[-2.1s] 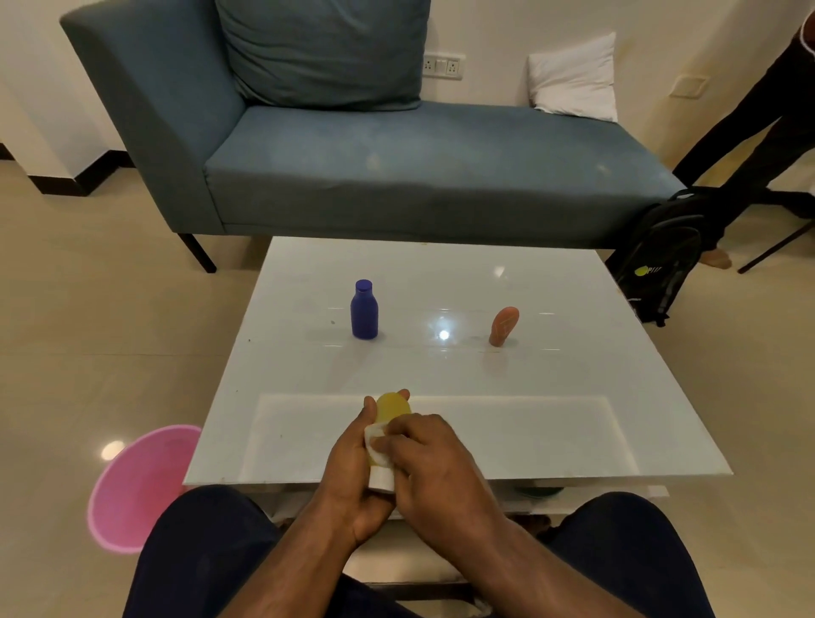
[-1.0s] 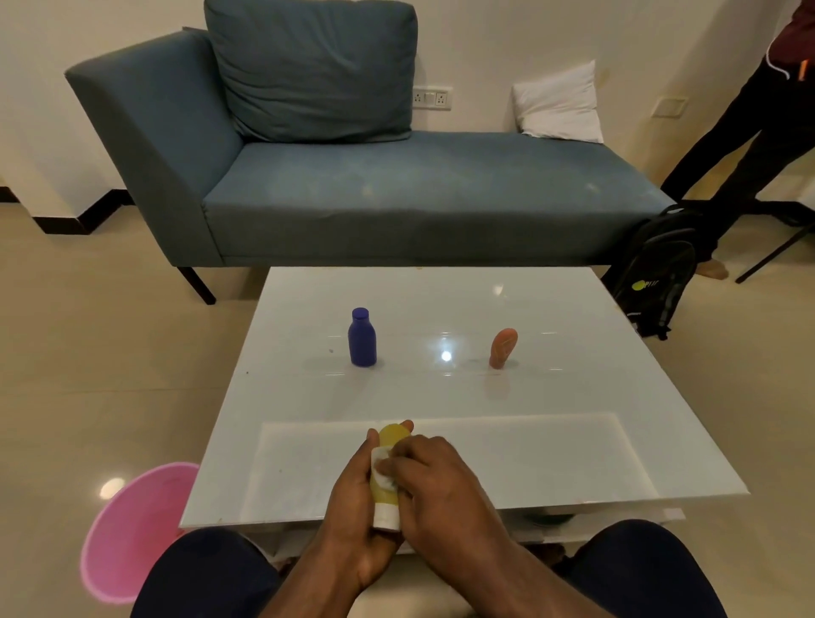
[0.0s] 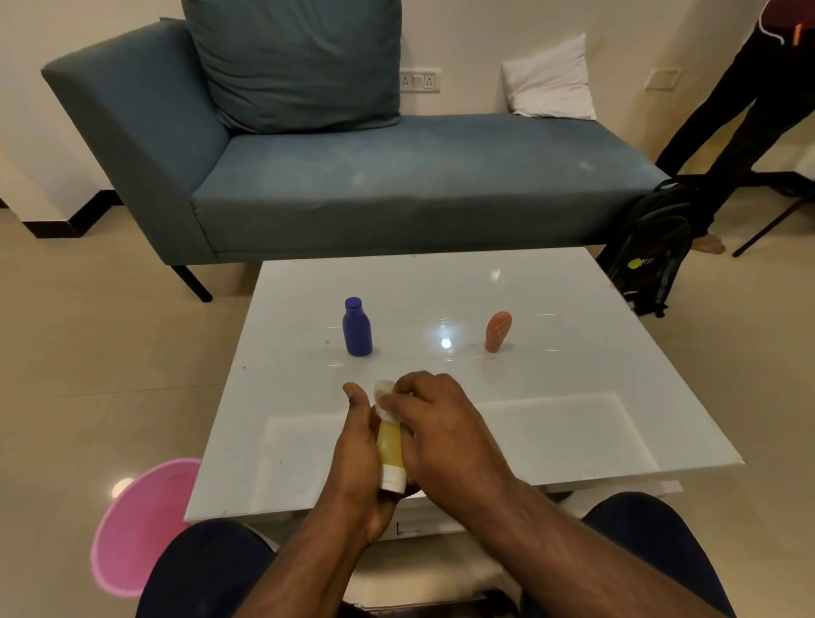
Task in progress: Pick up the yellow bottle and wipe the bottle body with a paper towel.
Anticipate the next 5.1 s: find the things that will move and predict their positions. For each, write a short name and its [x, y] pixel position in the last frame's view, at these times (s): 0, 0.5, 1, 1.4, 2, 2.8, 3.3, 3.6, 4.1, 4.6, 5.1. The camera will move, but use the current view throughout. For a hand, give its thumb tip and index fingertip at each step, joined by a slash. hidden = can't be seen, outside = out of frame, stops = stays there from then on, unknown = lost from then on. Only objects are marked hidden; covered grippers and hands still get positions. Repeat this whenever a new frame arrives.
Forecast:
yellow bottle with white cap: [390, 442] [396, 402] [395, 409] [396, 404] [401, 409] [398, 413] [390, 398] [389, 398] [368, 367] [366, 372] [383, 376]
white paper towel: [385, 399] [390, 410] [406, 377] [409, 367] [401, 357] [397, 372] [388, 375] [388, 378] [378, 398] [382, 385] [401, 369]
left hand: [357, 387]/[416, 397] [381, 362]/[419, 363] [386, 363]/[420, 361] [382, 356]/[417, 357] [382, 354]/[427, 375] [376, 354]/[415, 382] [368, 344]/[413, 357] [366, 346]/[411, 358] [339, 332]/[388, 343] [347, 343]/[384, 346] [364, 335]/[396, 328]
right hand: [389, 428]/[384, 398] [400, 419]/[389, 397] [418, 385]/[401, 369] [424, 380]/[406, 364] [408, 370]/[399, 351] [402, 395]/[394, 368] [400, 399]/[386, 372] [402, 400]/[391, 379] [394, 420]/[383, 400] [400, 396]/[390, 385] [416, 372]/[401, 365]

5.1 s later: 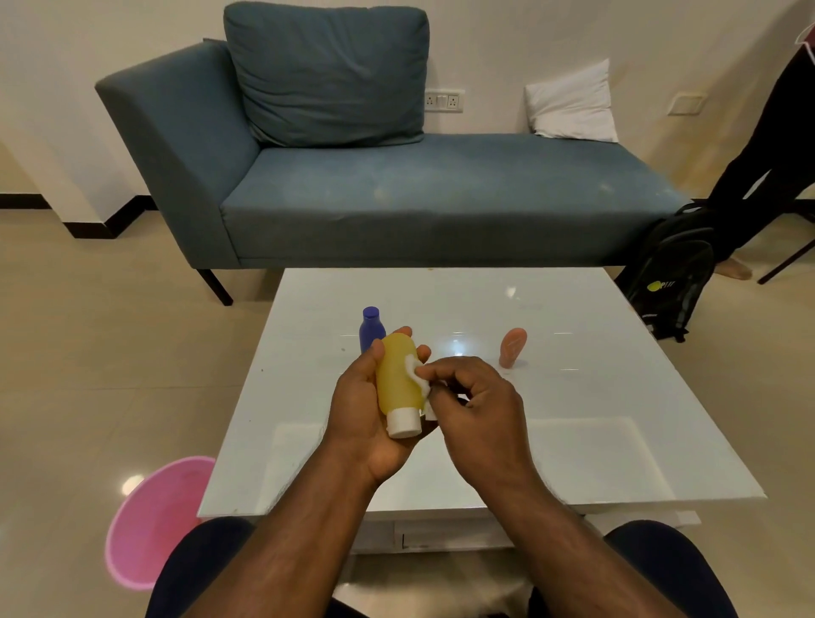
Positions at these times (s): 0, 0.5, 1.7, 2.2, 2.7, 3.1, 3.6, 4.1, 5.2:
yellow bottle with white cap: [399, 384] [410, 396] [416, 396] [418, 385] [442, 392] [449, 397] [455, 401] [440, 350] [441, 340]
white paper towel: [418, 377] [411, 350] [434, 380] [432, 405] [444, 375] [454, 353] [479, 378] [489, 405] [479, 402]
left hand: [383, 343]/[413, 337] [402, 345]/[426, 359] [410, 356]/[426, 363] [410, 352]/[426, 365] [433, 357]/[456, 374] [436, 354]/[461, 377] [456, 378]/[452, 377] [442, 351]/[435, 342] [444, 341]/[441, 330]
right hand: [431, 380]/[418, 372] [424, 356]/[413, 351] [445, 390]/[432, 380] [445, 411]/[431, 399] [442, 386]/[440, 372] [444, 365]/[448, 356] [484, 380]/[476, 371] [496, 406]/[501, 376] [482, 401]/[490, 405]

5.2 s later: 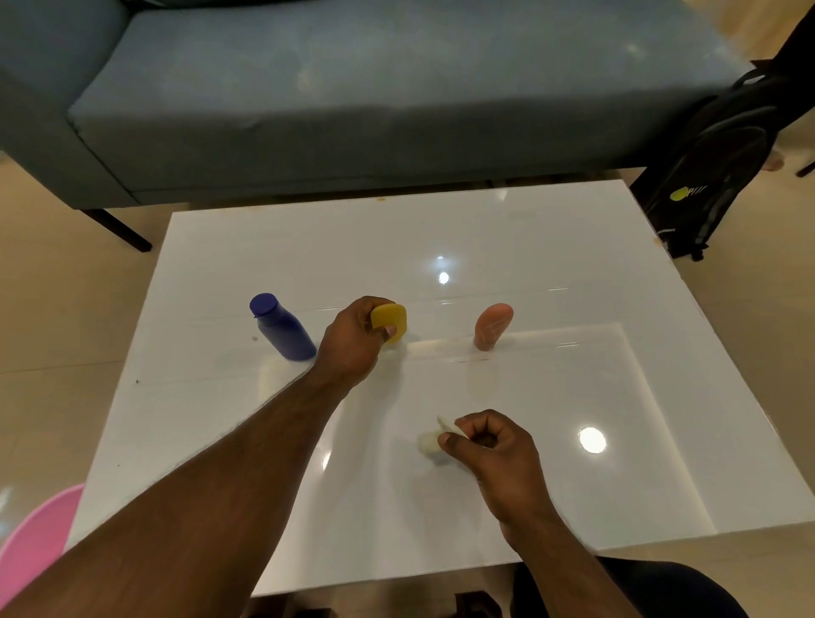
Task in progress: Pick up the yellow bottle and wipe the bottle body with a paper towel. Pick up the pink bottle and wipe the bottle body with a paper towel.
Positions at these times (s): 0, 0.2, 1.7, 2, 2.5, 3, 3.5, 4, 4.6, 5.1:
pink bottle: [493, 326] [493, 326] [493, 326] [498, 316] [369, 451] [332, 561] [321, 602] stops
white paper towel: [438, 437] [434, 434] [501, 431] [512, 427] [481, 454] [323, 598] outside outside outside [283, 608]
left hand: [391, 327]/[389, 307] [393, 330]/[388, 306] [504, 323]/[484, 287] [501, 308]/[500, 310] [355, 403]/[380, 409] [273, 555]/[337, 521] [248, 616]/[339, 586] [219, 613]/[323, 578] [219, 610]/[331, 575] outside/[326, 568]
right hand: [443, 437]/[455, 441] [441, 435]/[451, 439] [510, 409]/[531, 385] [518, 404]/[528, 385] [494, 437]/[503, 397] [327, 568]/[325, 540] outside outside outside outside/[283, 597]

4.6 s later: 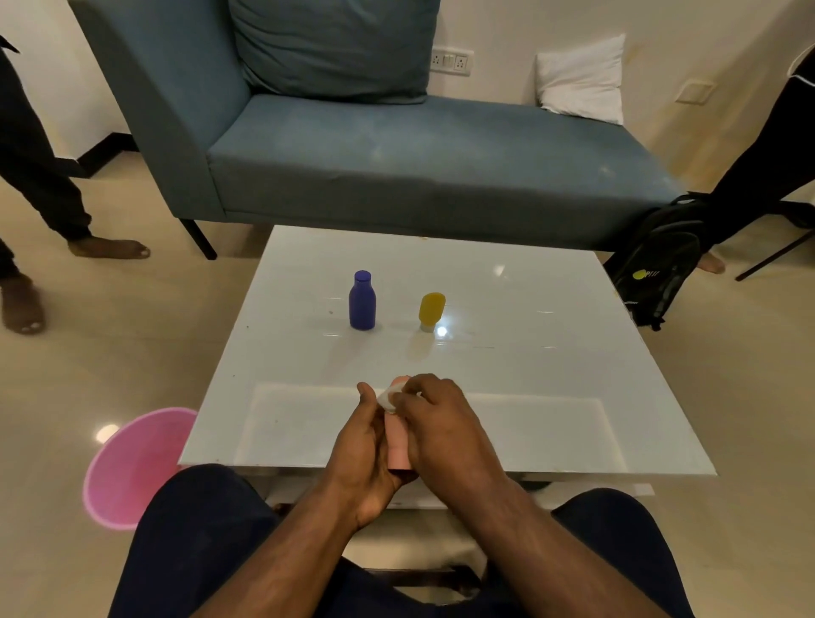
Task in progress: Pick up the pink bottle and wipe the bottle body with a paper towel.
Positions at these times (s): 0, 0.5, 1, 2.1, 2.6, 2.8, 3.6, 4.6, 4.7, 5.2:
pink bottle: [396, 427] [399, 421] [393, 415] [391, 431] [393, 415] [395, 420] [383, 410] [384, 420] [386, 423] [394, 427]
white paper towel: [390, 398] [403, 387] [402, 395] [393, 387] [393, 423] [404, 392] [397, 417] [385, 403] [385, 411] [401, 379]
left hand: [365, 390]/[415, 397] [385, 390]/[412, 395] [370, 387]/[408, 396] [372, 391]/[413, 398] [373, 391]/[408, 408] [376, 392]/[410, 402] [366, 391]/[392, 395] [375, 389]/[412, 401] stops
right hand: [399, 417]/[393, 388] [413, 401]/[402, 383] [412, 413]/[400, 394] [392, 425]/[385, 395] [407, 445]/[394, 420] [413, 414]/[403, 393] [408, 435]/[392, 418] [390, 425]/[377, 407] [389, 428]/[377, 411] [411, 393]/[402, 373]

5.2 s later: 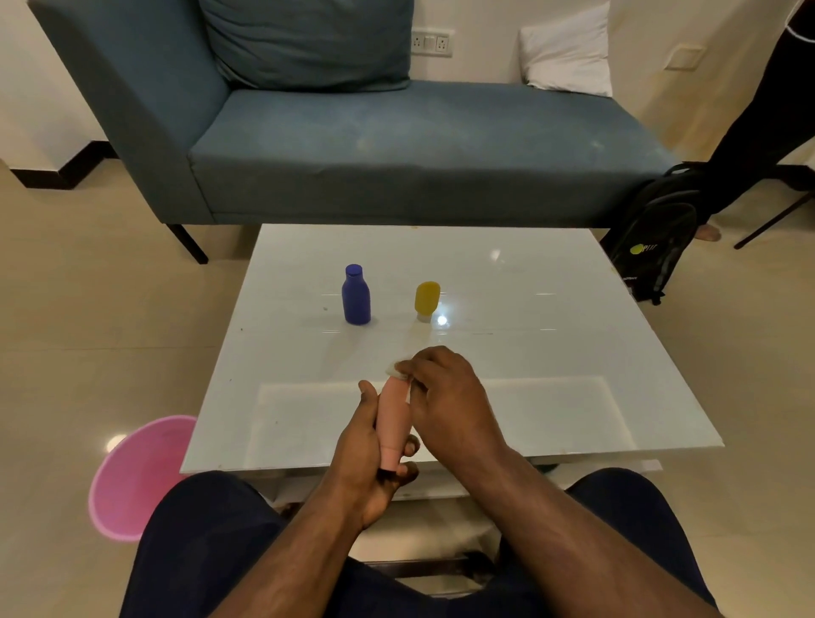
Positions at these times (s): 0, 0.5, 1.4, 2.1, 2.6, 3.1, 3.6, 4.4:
pink bottle: [393, 422] [382, 419] [381, 415] [386, 424] [384, 422] [376, 412] stops
white paper towel: [397, 372] [389, 394] [378, 415] [385, 395] [384, 399] [373, 425] [377, 435] [379, 423]
left hand: [367, 384]/[410, 400] [366, 381]/[408, 391] [366, 383]/[401, 379] [370, 383]/[405, 381] [369, 386]/[402, 391] stops
right hand: [408, 386]/[398, 366] [401, 417]/[387, 395] [393, 442]/[375, 415] [395, 418]/[382, 394] [391, 422]/[378, 398] [389, 453]/[369, 425] [395, 452]/[374, 425] [391, 439]/[375, 413]

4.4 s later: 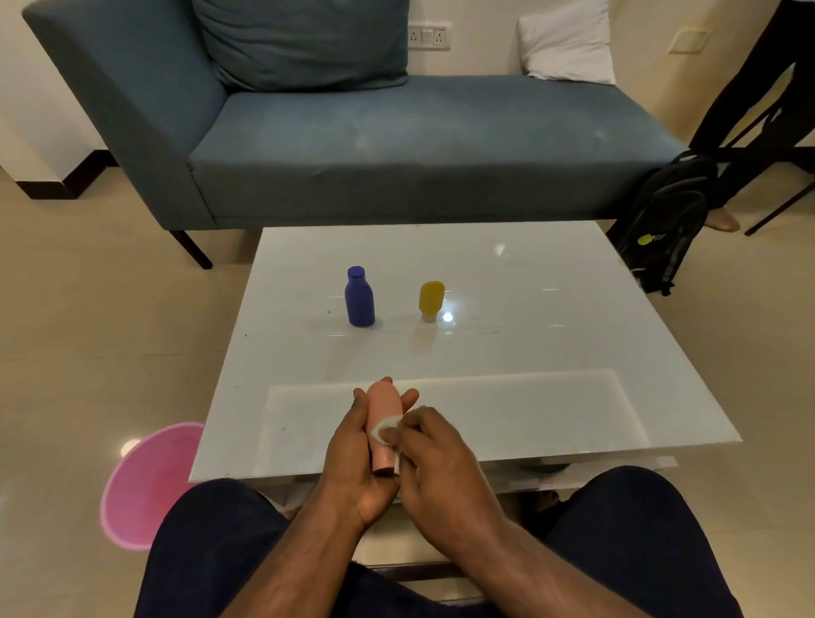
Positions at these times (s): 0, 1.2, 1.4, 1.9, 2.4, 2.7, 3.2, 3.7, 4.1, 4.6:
pink bottle: [383, 423] [392, 429] [391, 430] [390, 432] [397, 431] [396, 428] [391, 423] [393, 428] [395, 430] [402, 425]
white paper towel: [385, 431] [394, 410] [393, 408] [387, 423] [404, 394] [403, 399] [398, 402] [389, 415] [389, 422] [403, 409]
left hand: [364, 393]/[409, 396] [380, 394]/[417, 398] [377, 391]/[413, 392] [379, 391]/[417, 398] [384, 393]/[417, 404] [383, 390]/[417, 400] [378, 386]/[409, 397] [390, 387]/[416, 390] [384, 389]/[412, 383] [393, 391]/[421, 395]
right hand: [398, 447]/[380, 420] [399, 414]/[388, 394] [396, 426]/[382, 406] [394, 433]/[378, 408] [409, 403]/[399, 393] [413, 410]/[396, 394] [404, 426]/[389, 404] [397, 440]/[382, 415] [392, 444]/[379, 419] [408, 431]/[398, 411]

